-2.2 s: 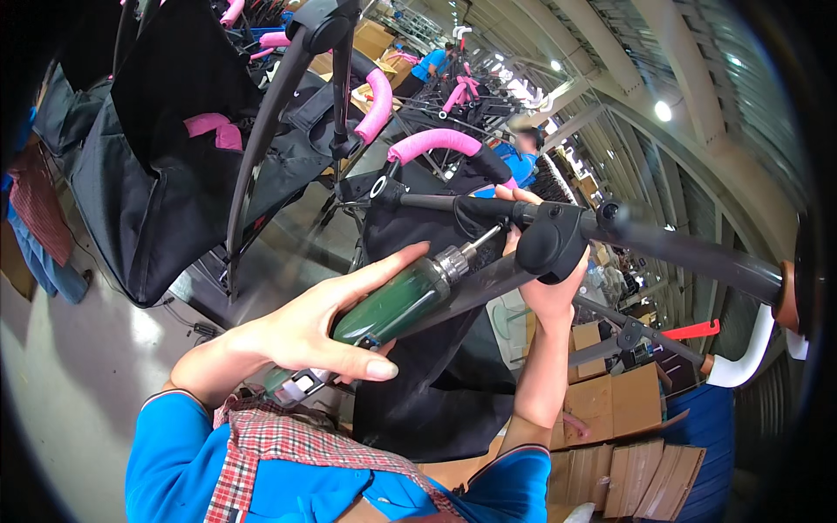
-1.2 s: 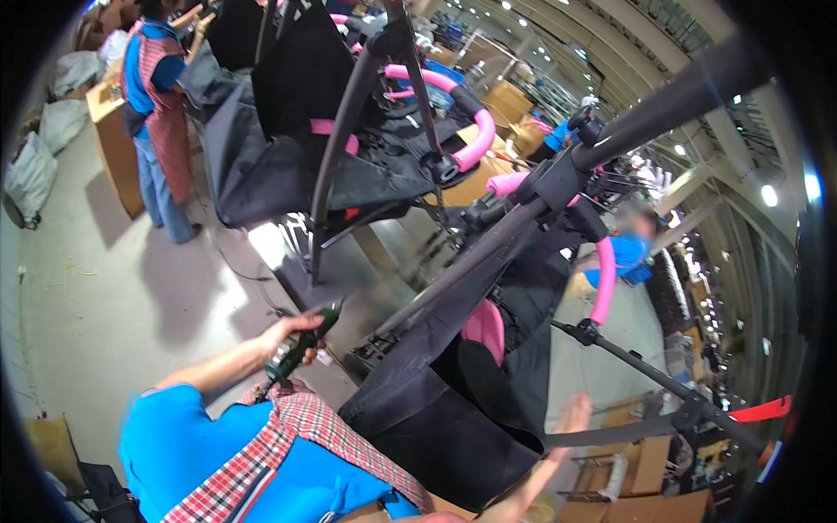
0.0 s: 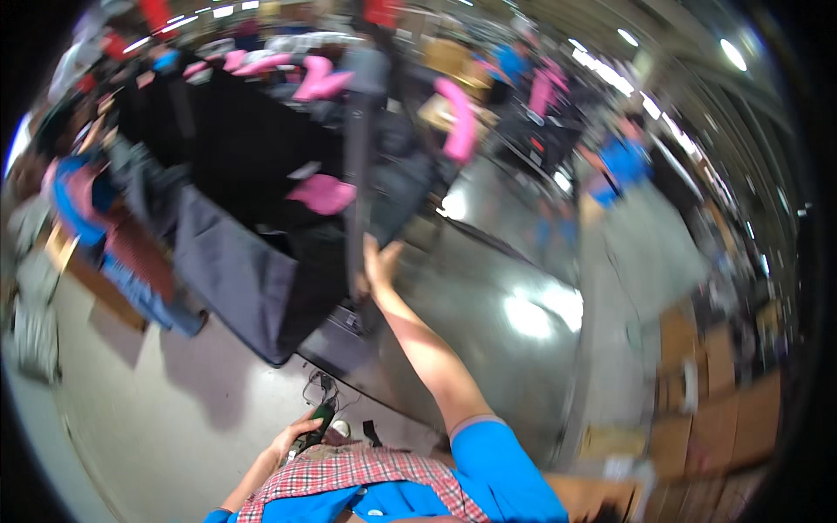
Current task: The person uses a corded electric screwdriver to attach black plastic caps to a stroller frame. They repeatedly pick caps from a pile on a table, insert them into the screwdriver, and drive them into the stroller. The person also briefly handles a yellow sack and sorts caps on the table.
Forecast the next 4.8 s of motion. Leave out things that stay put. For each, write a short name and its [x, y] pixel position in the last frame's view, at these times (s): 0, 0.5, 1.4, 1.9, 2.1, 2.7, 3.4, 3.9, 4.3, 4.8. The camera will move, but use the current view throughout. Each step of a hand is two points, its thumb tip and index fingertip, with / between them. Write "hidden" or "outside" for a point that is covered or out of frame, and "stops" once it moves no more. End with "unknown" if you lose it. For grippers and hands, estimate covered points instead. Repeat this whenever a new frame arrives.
green corded electric screwdriver: [318, 421] [441, 468] [414, 402] stops
left hand: [319, 422]/[323, 408] [429, 465]/[436, 452] [440, 367]/[447, 342] outside outside unknown
right hand: [368, 234]/[390, 230] [493, 511]/[502, 504] outside outside outside outside unknown

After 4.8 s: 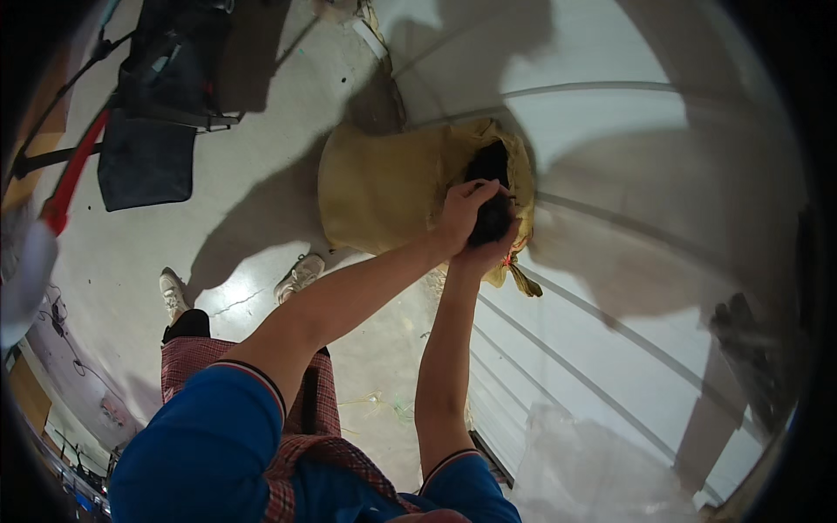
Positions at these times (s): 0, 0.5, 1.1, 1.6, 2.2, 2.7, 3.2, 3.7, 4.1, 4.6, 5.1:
handful of black plastic caps: [489, 220] [115, 404] hidden hidden hidden hidden hidden hidden hidden hidden hidden
left hand: [496, 184]/[505, 198] [99, 347]/[115, 351] unknown
right hand: [518, 223]/[506, 200] [153, 388]/[131, 359] unknown

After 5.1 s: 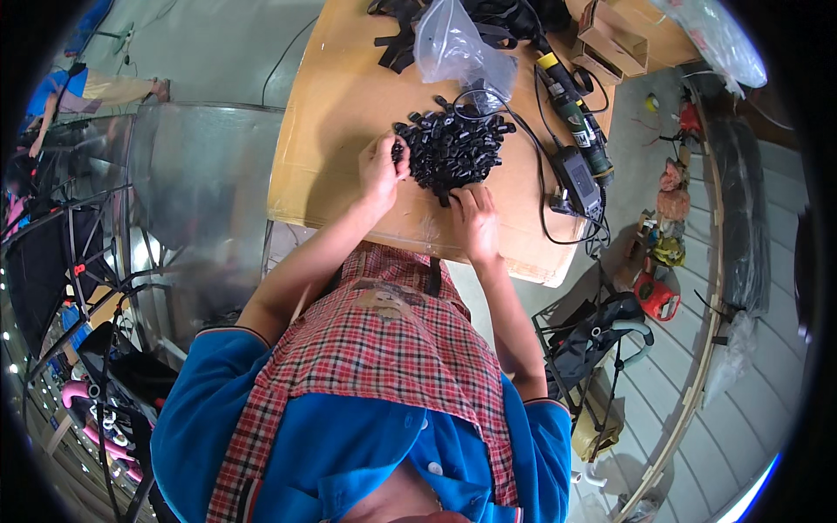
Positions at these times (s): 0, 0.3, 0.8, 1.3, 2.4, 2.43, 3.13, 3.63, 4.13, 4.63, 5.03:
handful of small black screws: [398, 153] [420, 156] [421, 166] [423, 177] stops
small black plastic cap: hidden [437, 200] [441, 186] [418, 201] [314, 164] stops
small black plastic cap: hidden hidden hidden hidden [449, 183] [449, 183] [401, 215] [318, 173] stops
small black plastic cap: hidden hidden hidden hidden hidden hidden hidden hidden [471, 186] [411, 224] [385, 208]
left hand: [389, 131]/[399, 142] [409, 133]/[427, 143] [425, 174]/[437, 167] [410, 212]/[413, 210] [406, 192]/[403, 187] [405, 194]/[403, 189] [402, 214]/[401, 208] [415, 199]/[408, 192] [414, 194]/[407, 192] [410, 226]/[409, 221] [386, 207]/[381, 202]
right hand: [456, 201]/[456, 193] [437, 198]/[438, 192] [441, 192]/[444, 182] [423, 206]/[421, 194] [461, 182]/[459, 171] [458, 189]/[456, 176] [410, 226]/[405, 212] [465, 199]/[458, 184] [470, 186]/[471, 179] [417, 227]/[412, 216] [397, 221]/[398, 202]

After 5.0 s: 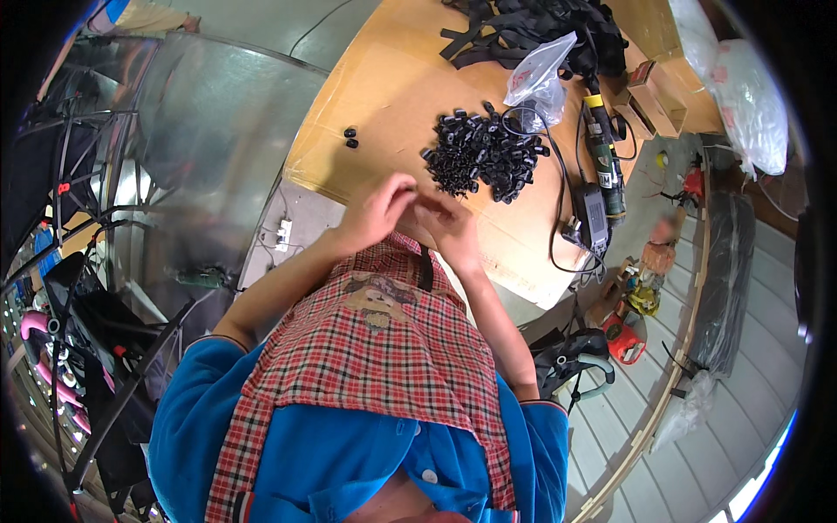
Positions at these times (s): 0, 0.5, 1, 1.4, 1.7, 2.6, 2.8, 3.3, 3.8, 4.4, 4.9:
small black plastic cap: [415, 195] [355, 155] stops
small black plastic cap: hidden hidden [474, 205] [470, 205] [455, 212] [393, 174] stops
small black plastic cap: hidden hidden hidden hidden hidden [486, 200] [466, 212] [454, 204] [433, 220] [404, 192] [380, 169]
left hand: [410, 195]/[407, 188] [438, 164]/[444, 154] [435, 177]/[431, 171] [449, 216]/[449, 212] [442, 219]/[438, 204] [440, 188]/[436, 185] [441, 184]/[438, 180] [448, 212]/[445, 208] [427, 220]/[428, 216] [414, 177]/[409, 170] [441, 168]/[440, 164]
right hand: [417, 210]/[421, 193] [458, 170]/[460, 163] [463, 213]/[469, 210] [451, 215]/[452, 202] [444, 220]/[441, 208] [487, 207]/[487, 198] [467, 216]/[470, 210] [454, 211]/[456, 201] [433, 222]/[431, 210] [487, 187]/[481, 174] [466, 210]/[474, 208]

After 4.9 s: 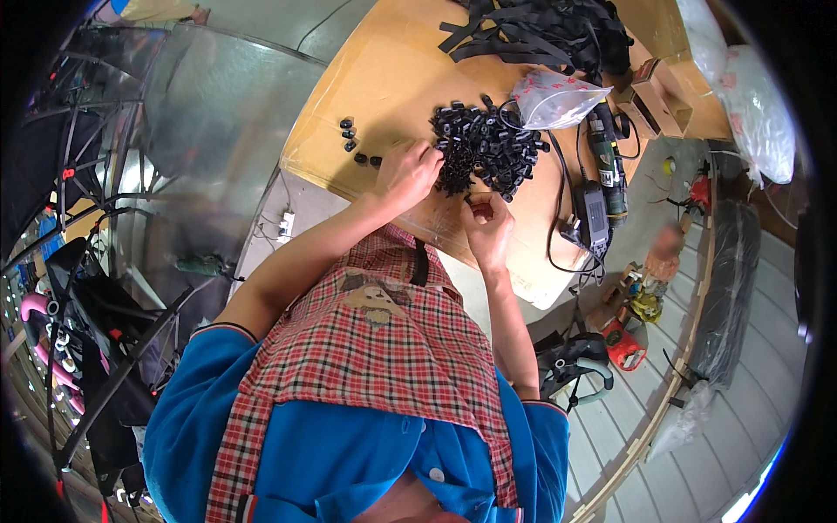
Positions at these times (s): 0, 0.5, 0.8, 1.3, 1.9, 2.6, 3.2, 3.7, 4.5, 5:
black stroller with pink bar: [88, 331] [88, 331] [88, 331] [88, 331] [88, 331] [88, 331] [88, 331] [88, 331] [102, 377] [93, 367]
black stroller with pink bar: [46, 158] [46, 158] [46, 158] [46, 158] [46, 158] [46, 158] [46, 158] [46, 158] [46, 158] [24, 192]
small black plastic cap: [467, 197] [449, 202] [429, 193] [366, 147] [366, 147] [366, 147] [366, 147] hidden hidden hidden
small black plastic cap: hidden hidden hidden hidden [468, 191] [422, 175] [384, 142] hidden hidden hidden
small black plastic cap: hidden hidden hidden hidden hidden hidden [478, 158] [410, 173] [157, 193] hidden
left hand: [439, 162]/[437, 157] [439, 208]/[441, 202] [430, 201]/[428, 193] [440, 191]/[438, 183] [447, 184]/[441, 179] [416, 182]/[415, 170] [447, 137]/[444, 130] [403, 180]/[402, 173] [79, 289]/[58, 296] [93, 291]/[71, 303]
right hand: [464, 204]/[471, 203] [446, 210]/[447, 196] [434, 211]/[435, 195] [486, 183]/[492, 176] [469, 198]/[472, 187] [434, 189]/[432, 175] [479, 166]/[481, 155] [413, 181]/[411, 165] [154, 190]/[153, 188] [73, 145]/[72, 145]

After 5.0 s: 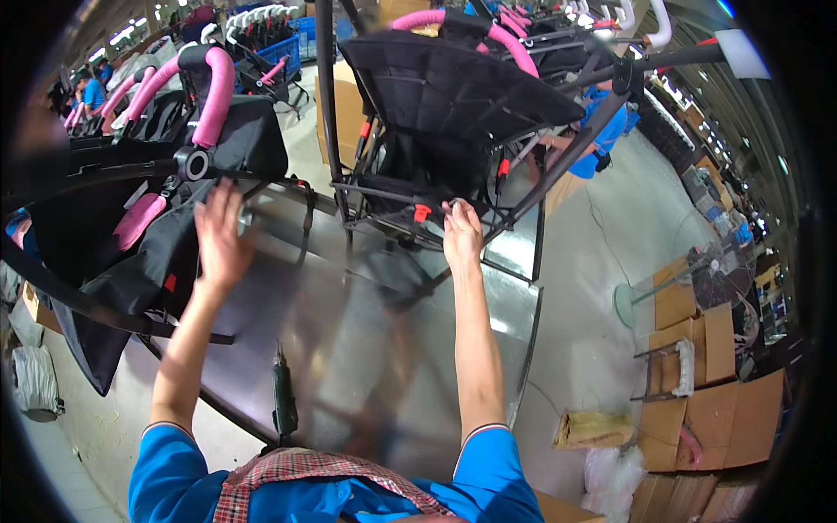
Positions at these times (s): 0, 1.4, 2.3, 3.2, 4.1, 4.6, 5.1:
green corded electric screwdriver: [282, 395] [176, 519] outside outside outside [147, 511] [160, 514]
black stroller with pink bar: [144, 229] [56, 331] stops
black stroller with pink bar: [451, 131] [267, 442] [267, 442] [267, 442] [267, 442] [326, 416] [322, 397]
small black plastic cap: hidden hidden [256, 506] [229, 506] [218, 507] [169, 472] [185, 487]
left hand: [249, 231]/[238, 188] outside/[201, 500] outside/[217, 494] outside/[213, 490] outside/[204, 499] [141, 516]/[172, 467] outside/[189, 476]
right hand: [457, 204]/[457, 200] outside/[306, 521] [258, 508]/[258, 507] [236, 512]/[232, 512] [227, 507]/[217, 513] [226, 367]/[244, 337] [218, 343]/[249, 368]

